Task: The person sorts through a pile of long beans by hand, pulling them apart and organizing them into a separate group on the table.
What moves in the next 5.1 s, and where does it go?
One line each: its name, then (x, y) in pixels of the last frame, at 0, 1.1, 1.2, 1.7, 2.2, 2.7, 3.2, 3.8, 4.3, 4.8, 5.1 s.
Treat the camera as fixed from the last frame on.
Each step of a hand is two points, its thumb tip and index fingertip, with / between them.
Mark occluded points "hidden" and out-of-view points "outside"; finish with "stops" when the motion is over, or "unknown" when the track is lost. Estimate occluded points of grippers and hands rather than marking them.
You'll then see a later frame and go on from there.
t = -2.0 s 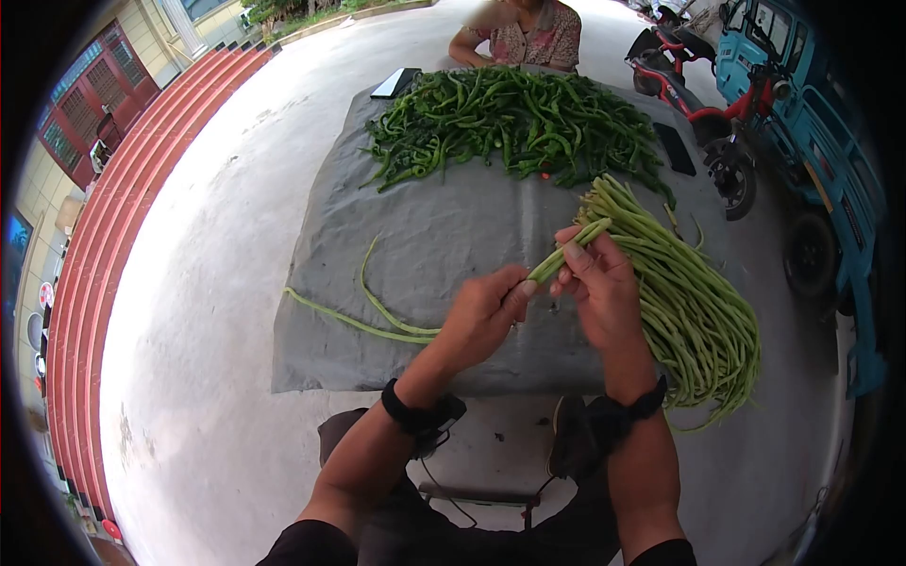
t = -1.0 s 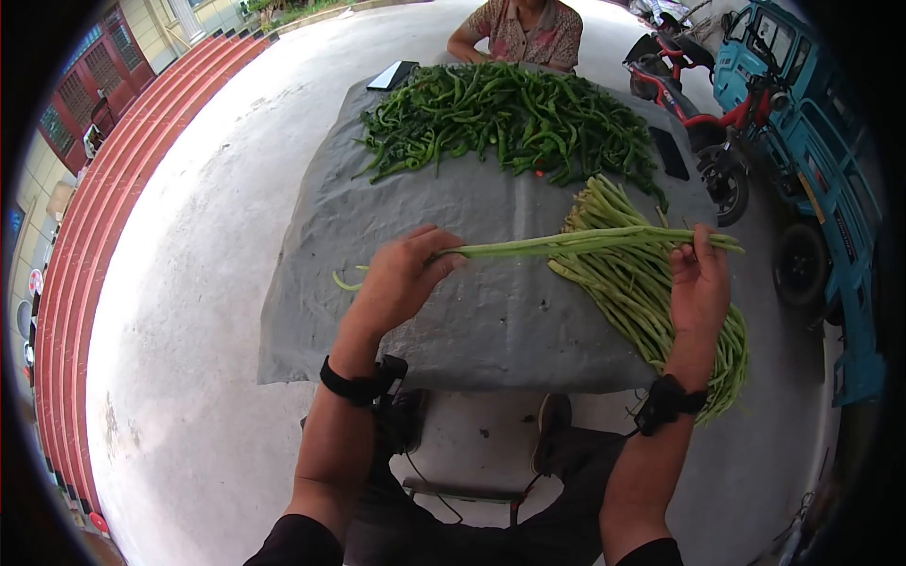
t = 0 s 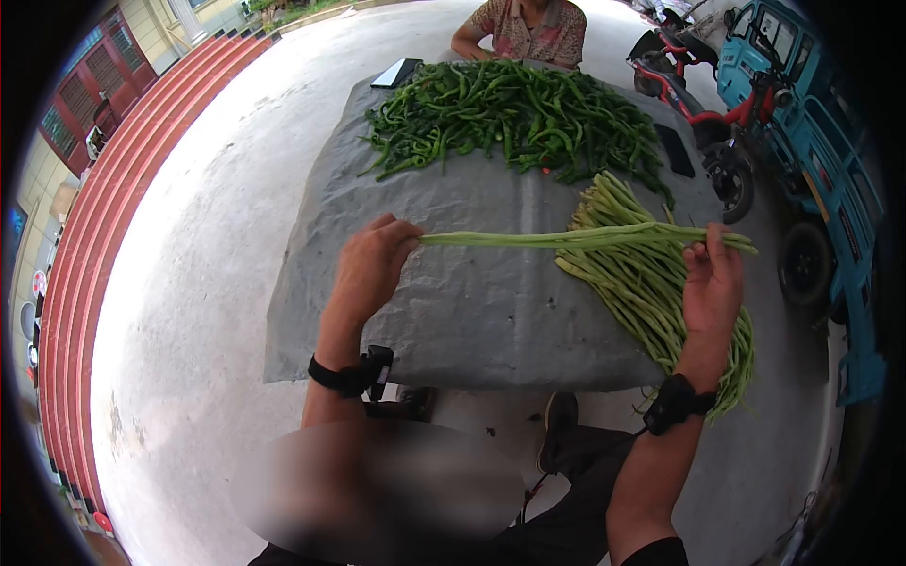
pair of long green beans: (538, 241) (562, 315) (565, 316) (558, 294) (503, 244) (537, 249) (611, 254) (692, 299) (690, 318) (685, 325) (679, 325)
left hand: (411, 243)/(416, 235) (608, 308)/(616, 271) (612, 304)/(619, 271) (537, 220)/(554, 204) (326, 174)/(341, 154) (330, 190)/(342, 175) (440, 200)/(451, 190) (587, 246)/(588, 248) (610, 250)/(605, 256) (607, 256)/(590, 275) (609, 262)/(594, 277)
right hand: (717, 231)/(713, 224) (627, 282)/(638, 259) (623, 282)/(634, 257) (561, 330)/(549, 249) (567, 292)/(554, 279) (664, 303)/(653, 282) (733, 301)/(729, 295) (779, 346)/(782, 347) (751, 368)/(755, 363) (741, 373)/(747, 369) (738, 375)/(750, 371)

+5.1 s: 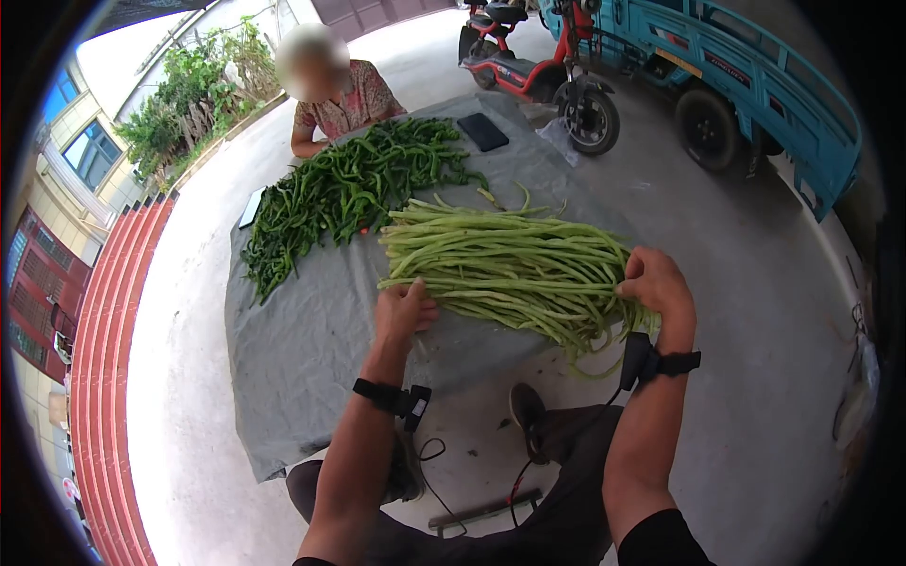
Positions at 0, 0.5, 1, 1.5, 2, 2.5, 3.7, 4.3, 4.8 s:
pile of long green beans: (517, 263) (517, 263) (517, 263) (517, 263) (516, 257) (523, 260) (543, 212) (554, 202) (538, 209)
left hand: (420, 276)/(423, 293) (435, 283)/(430, 292) (439, 305)/(433, 301) (443, 316)/(433, 301) (452, 314)/(441, 302) (472, 288)/(462, 241) (498, 219)/(469, 208) (529, 266)/(492, 190) (513, 271)/(487, 193)
right hand: (624, 290)/(637, 277) (556, 277)/(579, 260) (485, 339)/(490, 321) (508, 335)/(509, 331) (514, 323)/(521, 306) (510, 324)/(515, 319) (527, 210)/(555, 209) (539, 209)/(546, 213) (549, 240)/(542, 245)

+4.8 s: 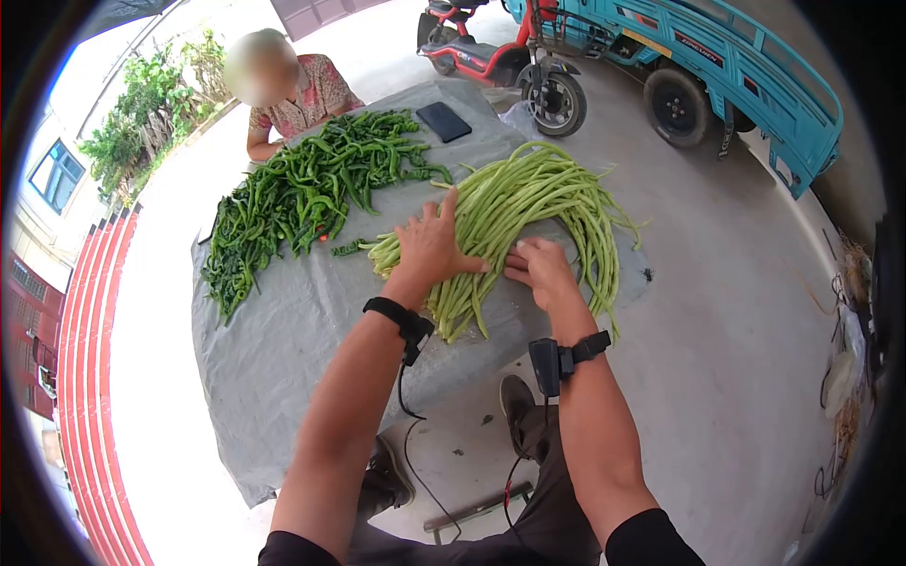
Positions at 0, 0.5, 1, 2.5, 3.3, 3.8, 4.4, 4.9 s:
pile of long green beans: (507, 202) (470, 228) stops
pair of long green beans: hidden hidden hidden hidden (473, 199) (398, 212) (299, 298) (279, 341)
left hand: (484, 272)/(451, 190) (402, 312)/(384, 284) (334, 352)/(330, 348) (329, 364)/(324, 362) (331, 365)/(327, 363) (335, 364)/(333, 361) (286, 369)/(271, 344) (231, 375)/(244, 363)
right hand: (520, 236)/(513, 241) (504, 244)/(514, 245) (459, 241)/(472, 252) (464, 241)/(478, 240) (457, 234)/(471, 235) (375, 250)/(380, 253) (289, 320)/(286, 321) (269, 398)/(282, 397)

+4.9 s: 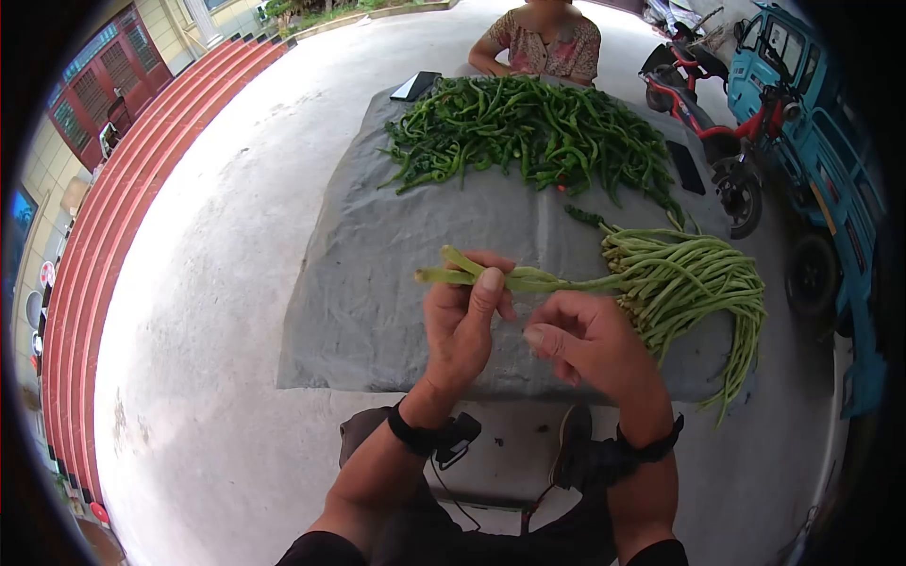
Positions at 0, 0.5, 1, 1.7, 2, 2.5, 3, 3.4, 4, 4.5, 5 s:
pair of long green beans: (602, 282) (554, 307) (530, 304) (536, 303) (541, 300) (557, 334) (579, 287) (580, 272) (539, 254) (554, 292) (548, 337)
left hand: (492, 271)/(506, 267) (514, 282)/(526, 285) (519, 286)/(526, 280) (524, 294)/(538, 260) (533, 311)/(547, 254) (583, 354)/(583, 334) (542, 312)/(544, 295) (489, 280)/(495, 266) (419, 277)/(433, 256) (574, 320)/(587, 273) (616, 332)/(613, 311)
right hand: (533, 329)/(537, 333) (554, 320)/(564, 301) (538, 320)/(556, 304) (534, 322)/(549, 299) (541, 311)/(551, 287) (674, 287)/(660, 264) (757, 258)/(747, 246) (762, 263)/(752, 252) (701, 253)/(688, 240) (682, 279)/(663, 268) (642, 301)/(641, 274)

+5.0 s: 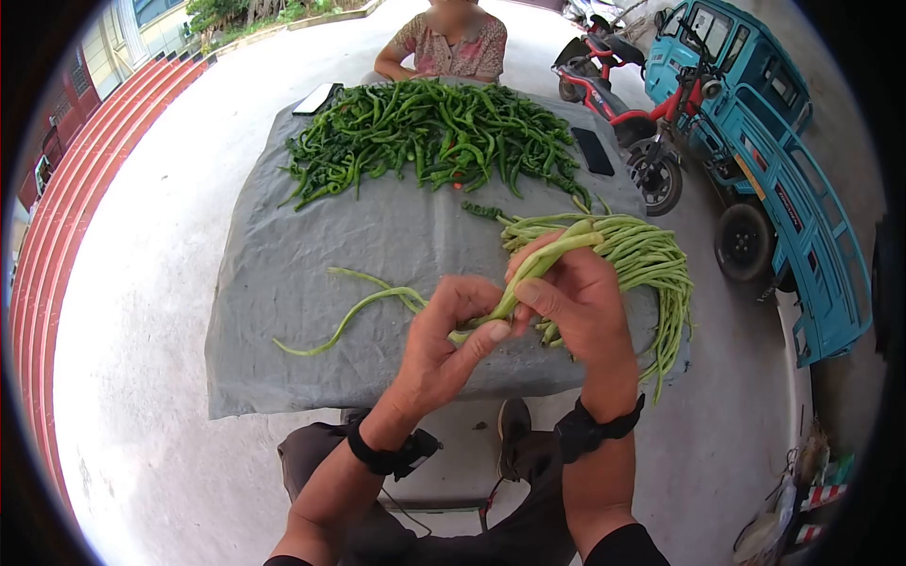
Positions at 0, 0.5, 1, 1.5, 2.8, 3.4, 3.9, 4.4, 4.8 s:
pair of long green beans: (456, 335) (432, 318) (446, 312) (430, 269) (289, 255) (313, 242) stops
left hand: (504, 323)/(499, 302) (475, 303)/(483, 320) (477, 320)/(466, 294) (369, 297)/(375, 272) (234, 273)/(235, 253) (306, 264)/(309, 258) (383, 273)/(386, 268) (426, 287)/(433, 285) (428, 292)/(435, 288)
right hand: (523, 288)/(520, 261) (532, 262)/(521, 238) (628, 231)/(620, 216) (651, 224)/(642, 216) (394, 194)/(402, 204) (432, 254)/(432, 254) (639, 263)/(637, 260) (621, 280)/(620, 265) (610, 281)/(605, 259)

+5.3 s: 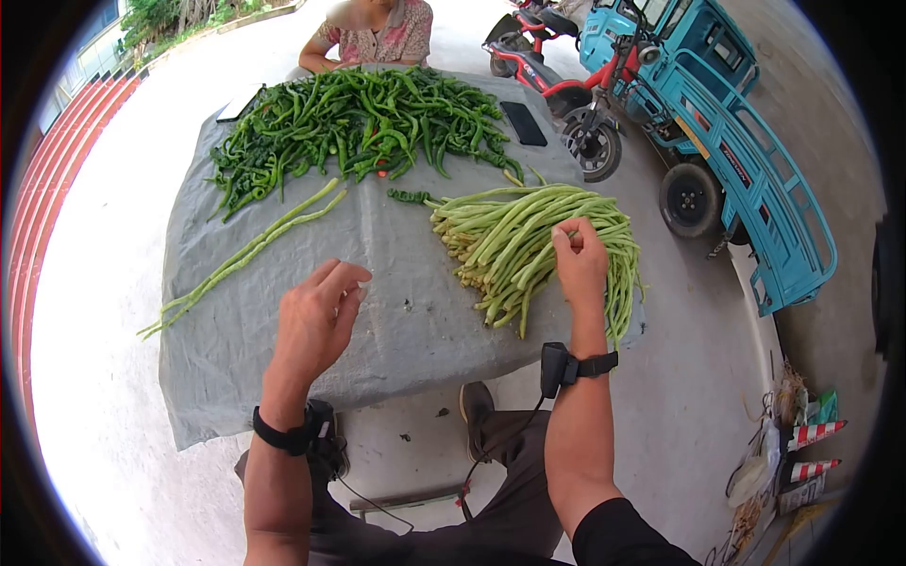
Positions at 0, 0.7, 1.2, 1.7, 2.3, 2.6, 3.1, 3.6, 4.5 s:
pair of long green beans: (569, 233) (539, 225) (499, 251) (459, 237) (465, 229) (429, 237) (387, 269) (336, 301) (388, 270)
left hand: (356, 294)/(363, 284) (429, 304)/(419, 267) (393, 263)/(401, 242) (328, 234)/(341, 215) (264, 227)/(283, 206) (254, 231)/(273, 205) (280, 261)/(292, 235) (315, 309)/(327, 294) (380, 324)/(385, 244)
right hand: (556, 234)/(560, 232) (502, 220)/(510, 219) (425, 250)/(431, 247) (460, 257)/(482, 210) (583, 223)/(603, 208) (542, 228)/(549, 208) (380, 285)/(377, 237) (337, 316)/(334, 291) (376, 290)/(383, 264)

